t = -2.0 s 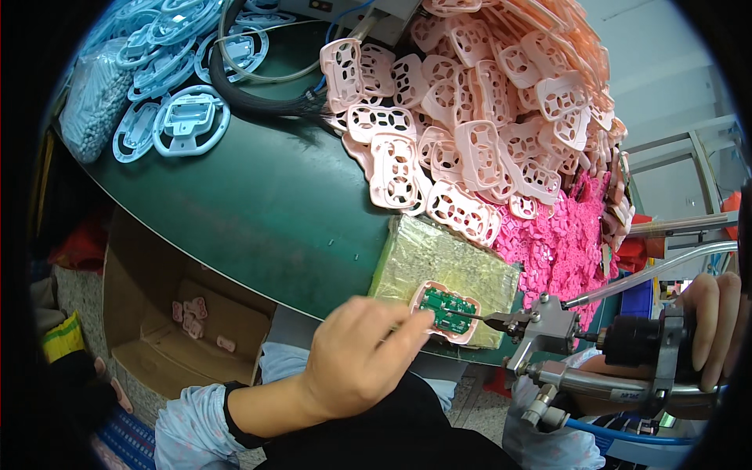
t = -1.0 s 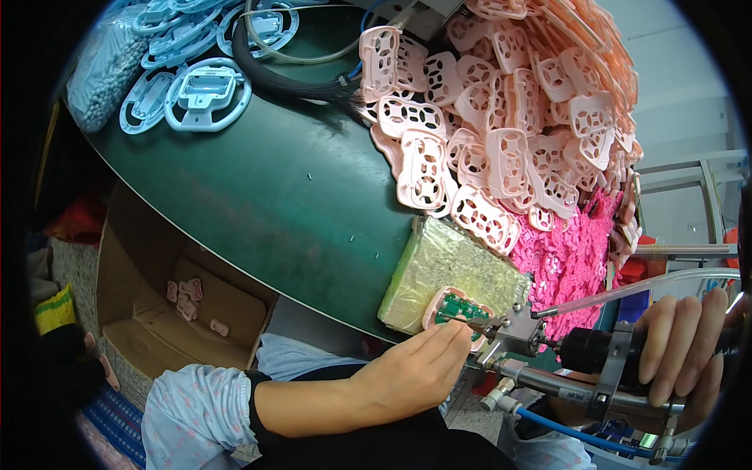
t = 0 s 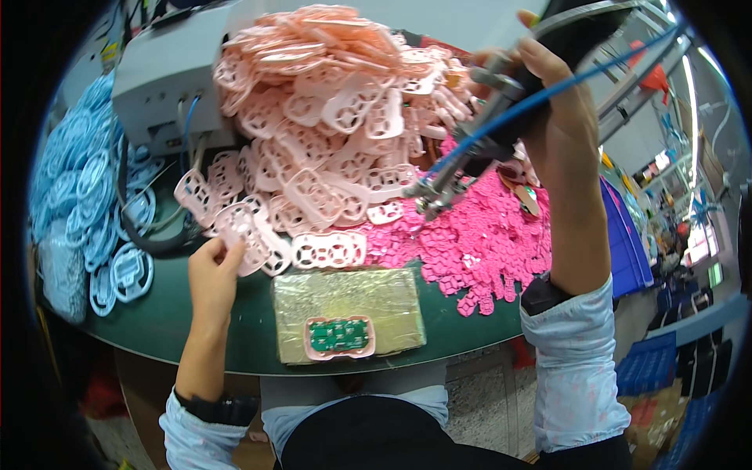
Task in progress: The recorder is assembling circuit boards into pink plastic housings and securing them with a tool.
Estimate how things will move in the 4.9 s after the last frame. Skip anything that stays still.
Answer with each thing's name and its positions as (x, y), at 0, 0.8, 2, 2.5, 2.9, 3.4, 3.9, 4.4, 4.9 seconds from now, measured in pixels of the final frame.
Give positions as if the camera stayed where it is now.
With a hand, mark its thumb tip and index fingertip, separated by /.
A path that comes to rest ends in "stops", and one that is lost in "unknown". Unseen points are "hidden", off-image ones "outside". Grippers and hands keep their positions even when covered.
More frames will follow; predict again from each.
black powered screwdriver with blue hose: (529, 92) (494, 61) stops
pink housing with fitted green circuit board: (340, 337) (340, 337) (340, 337) (340, 337) (340, 337) (340, 337) (338, 338) (330, 335) (313, 333)
pale pink perforated cover: (241, 235) (304, 298) (343, 301) (355, 306) (369, 344) (347, 312) (383, 286) (379, 293) (339, 314)
bright pink button insert: hidden (483, 245) (349, 297) (359, 310) (363, 347) (346, 311) (375, 285) (372, 294) (338, 315)
left hand: (238, 248)/(235, 247) (302, 303)/(306, 281) (349, 312)/(339, 274) (355, 318)/(342, 277) (349, 336)/(363, 289) (317, 303)/(341, 308) (334, 361)/(309, 292) (335, 357)/(312, 304) (320, 355)/(298, 289)
right hand: (535, 43)/(508, 29) (483, 241)/(479, 232) (356, 296)/(364, 271) (353, 289)/(358, 282) (374, 342)/(370, 311) (364, 319)/(370, 290) (399, 308)/(381, 277) (403, 303)/(368, 277) (361, 350)/(348, 319)

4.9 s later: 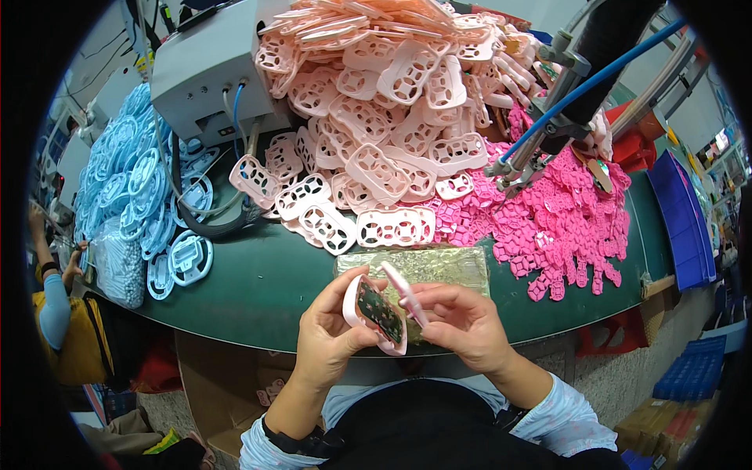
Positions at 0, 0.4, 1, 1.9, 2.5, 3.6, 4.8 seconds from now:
pink housing with fitted green circuit board: (375, 315) (375, 317) (375, 319) (411, 317) (423, 339) (395, 327) (410, 317)
pale pink perforated cover: (404, 295) (392, 309) (386, 317) (420, 316) (420, 333) (394, 310) (411, 323)
bright pink button insert: (403, 296) (393, 306) (392, 317) (428, 316) hidden (395, 305) hidden
left hand: (380, 338)/(363, 268) (391, 334)/(365, 269) (393, 328)/(359, 267) (418, 329)/(402, 259) (419, 358)/(413, 327) (380, 306)/(394, 306) (410, 344)/(413, 295)
right hand: (424, 334)/(414, 301) (409, 345)/(400, 312) (409, 342)/(406, 311) (451, 251)/(423, 272) (473, 255)/(437, 305) (424, 335)/(412, 307) (594, 47)/(596, 32)

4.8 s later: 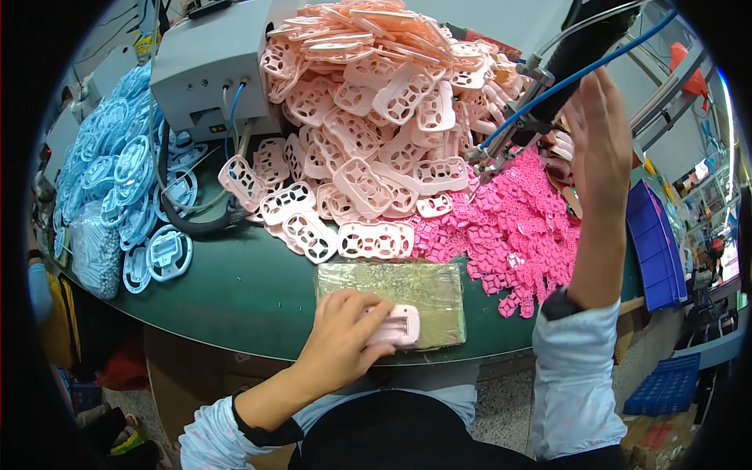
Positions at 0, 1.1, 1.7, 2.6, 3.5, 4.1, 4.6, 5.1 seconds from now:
black powered screwdriver with blue hose: (558, 76) (455, 330) (512, 284) (428, 282) (402, 320) (388, 340) (628, 152) (617, 147)
pink housing with fitted green circuit board: (388, 327) (387, 315) (388, 316) (406, 315) (413, 314) (400, 314) (391, 323) (227, 414)
pale pink perforated cover: (388, 333) (388, 319) (389, 320) (406, 319) (413, 317) (399, 318) (393, 328) (228, 417)
left hand: (386, 353)/(391, 306) (409, 371)/(402, 305) (413, 369)/(405, 306) (442, 356)/(442, 312) (443, 363)/(446, 327) (444, 343)/(443, 301) (390, 350)/(407, 309) (242, 400)/(251, 365)
right hand: (582, 88)/(585, 74) (559, 328)/(592, 211) (637, 243)/(627, 264) unknown

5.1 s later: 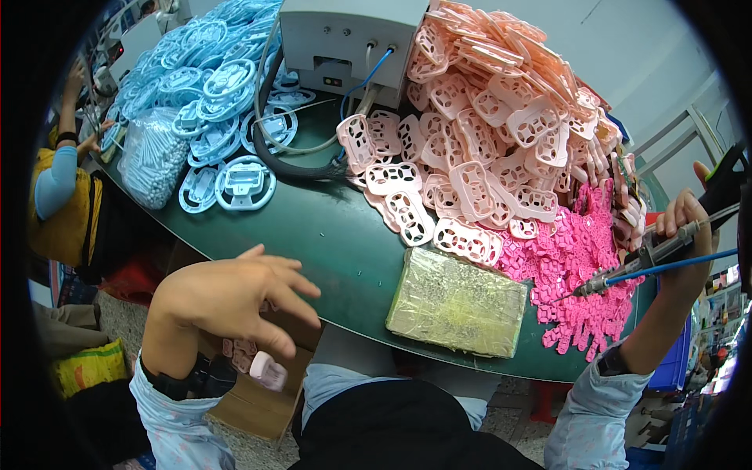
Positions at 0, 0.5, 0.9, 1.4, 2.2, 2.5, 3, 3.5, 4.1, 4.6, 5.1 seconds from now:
black powered screwdriver with blue hose: (681, 229) (676, 177) (669, 163) (649, 175) stops
pink back housing with wires: hidden hidden hidden (637, 236) (643, 283) (509, 337) (438, 309) (485, 341) (468, 322) stops
green circuit board with brown back: hidden hidden hidden hidden (624, 306) (534, 301) (462, 279) (539, 303) (520, 297) (487, 288) (463, 282)
left hand: (292, 361)/(310, 327) outside outside outside (460, 358)/(469, 347) (499, 328)/(506, 311) (425, 301)/(434, 280) (474, 338)/(481, 318) (448, 318)/(461, 279) (476, 297)/(474, 292) (452, 287)/(454, 283)
right hand: (689, 196)/(688, 162) (675, 164)/(672, 129) (681, 160)/(671, 134) (635, 246)/(636, 246) (644, 317)/(647, 305) (525, 368)/(533, 358) (522, 337)/(516, 325) (545, 307)/(508, 308) (515, 304)/(509, 292) (470, 323)/(478, 310) (476, 320)/(478, 315)

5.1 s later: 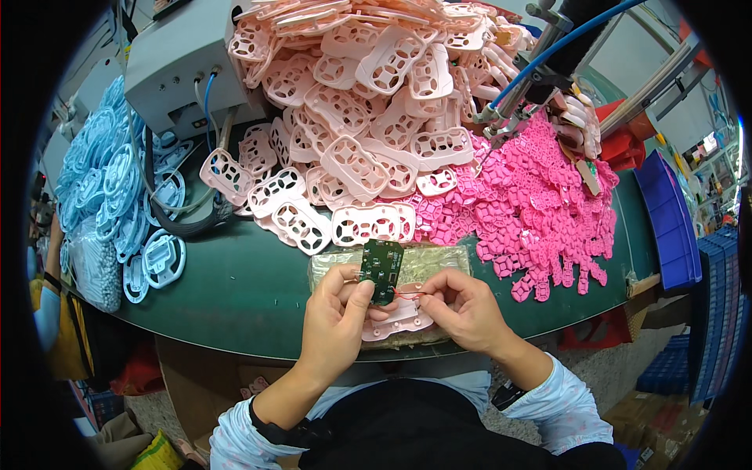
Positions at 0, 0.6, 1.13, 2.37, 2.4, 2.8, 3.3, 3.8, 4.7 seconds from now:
pink back housing with wires: (397, 316) (397, 316) (392, 334) (398, 336) (398, 336) (395, 342) (396, 324) stops
green circuit board with brown back: (381, 271) (373, 277) (377, 363) (406, 349) (407, 350) (402, 382) hidden hidden (406, 366)
left hand: (367, 282)/(373, 276) (358, 287)/(362, 280) (361, 346)/(378, 336) (382, 359)/(392, 338) (382, 359)/(392, 337) (380, 380)/(389, 369) (400, 367)/(403, 354) (404, 366)/(402, 354) (398, 365)/(400, 352)
right hand: (419, 304)/(420, 297) (420, 316)/(420, 308) (422, 351)/(417, 345) (428, 346)/(430, 339) (428, 346)/(430, 339) (436, 358)/(431, 349) (448, 339)/(431, 331) (444, 350)/(433, 333) (435, 373)/(433, 365)

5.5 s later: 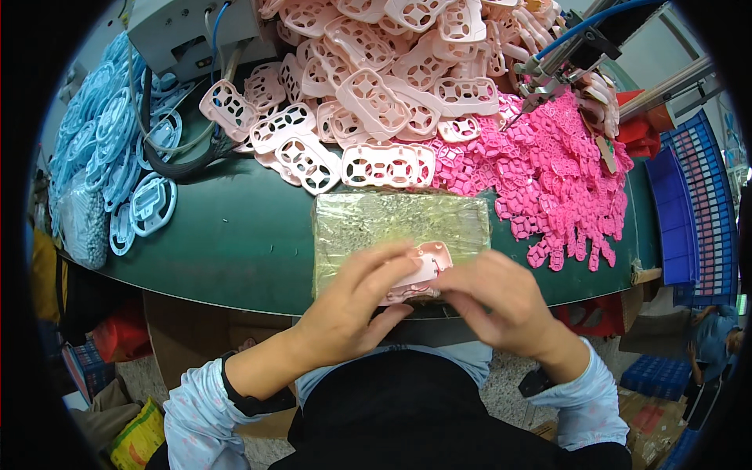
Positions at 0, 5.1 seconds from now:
black powered screwdriver with blue hose: (602, 33) (294, 288)
left hand: (404, 312)/(421, 273) (439, 313)/(431, 290)
right hand: (449, 301)/(441, 282) (737, 306)/(687, 244)

